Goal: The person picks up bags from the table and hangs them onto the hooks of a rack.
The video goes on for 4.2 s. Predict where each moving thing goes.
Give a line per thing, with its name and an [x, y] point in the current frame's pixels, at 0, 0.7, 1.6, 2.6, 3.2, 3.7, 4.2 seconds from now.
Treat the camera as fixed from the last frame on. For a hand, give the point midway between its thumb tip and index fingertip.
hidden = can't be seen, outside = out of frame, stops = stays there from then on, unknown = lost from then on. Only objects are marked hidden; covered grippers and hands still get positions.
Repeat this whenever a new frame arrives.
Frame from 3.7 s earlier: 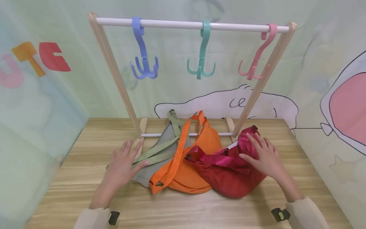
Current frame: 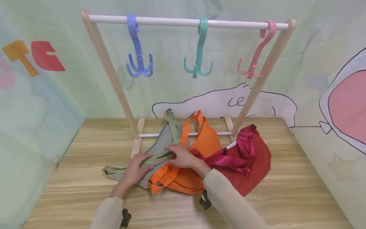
left hand: [147, 160] [146, 162] [146, 156] [144, 152] stops
right hand: [159, 154] [160, 155] [160, 153] [163, 146] [166, 146] [166, 148] [166, 150]

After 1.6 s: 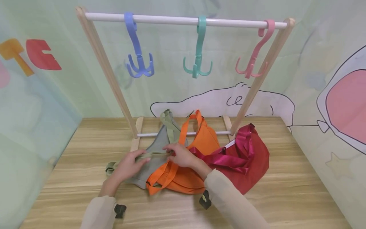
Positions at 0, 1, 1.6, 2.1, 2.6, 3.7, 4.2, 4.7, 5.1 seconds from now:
left hand: [144, 156] [143, 152] [142, 151] [142, 152] [141, 152] [140, 152] [139, 151] [136, 150] [134, 150]
right hand: [159, 153] [161, 146] [165, 146] [165, 148] [164, 150] [165, 154] [169, 151] [174, 149] [176, 146]

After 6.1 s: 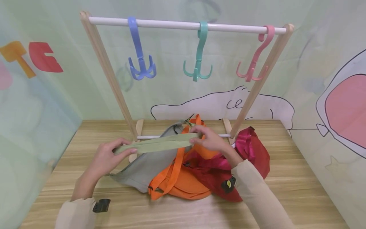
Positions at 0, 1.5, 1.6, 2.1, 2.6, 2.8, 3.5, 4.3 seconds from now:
left hand: [128, 148] [125, 148] [125, 148] [124, 147] [120, 141] [119, 139] [117, 135] [113, 127]
right hand: [183, 138] [185, 137] [185, 137] [185, 135] [186, 130] [186, 128] [187, 125] [183, 118]

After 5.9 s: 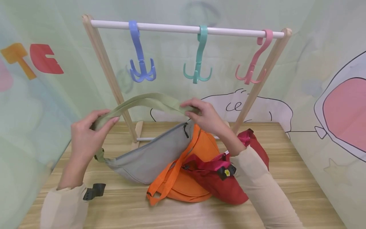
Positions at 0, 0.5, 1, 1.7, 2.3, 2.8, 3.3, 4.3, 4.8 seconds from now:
gray waist bag with green strap: [152, 156] [150, 154] [148, 152] [148, 149] [148, 146] [147, 143] [147, 141] [145, 138] [145, 138]
left hand: [109, 118] [107, 113] [107, 109] [106, 103] [107, 94] [106, 89] [105, 83] [102, 75] [102, 73]
right hand: [176, 111] [175, 108] [174, 104] [174, 100] [175, 94] [173, 87] [173, 82] stops

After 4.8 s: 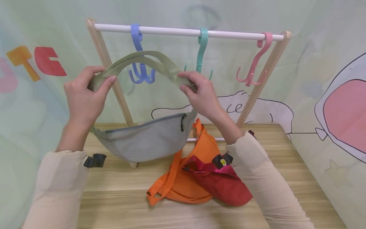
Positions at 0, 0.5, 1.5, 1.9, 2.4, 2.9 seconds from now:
right hand: [173, 82] [172, 85] [170, 89] [170, 90] [172, 93] [173, 95]

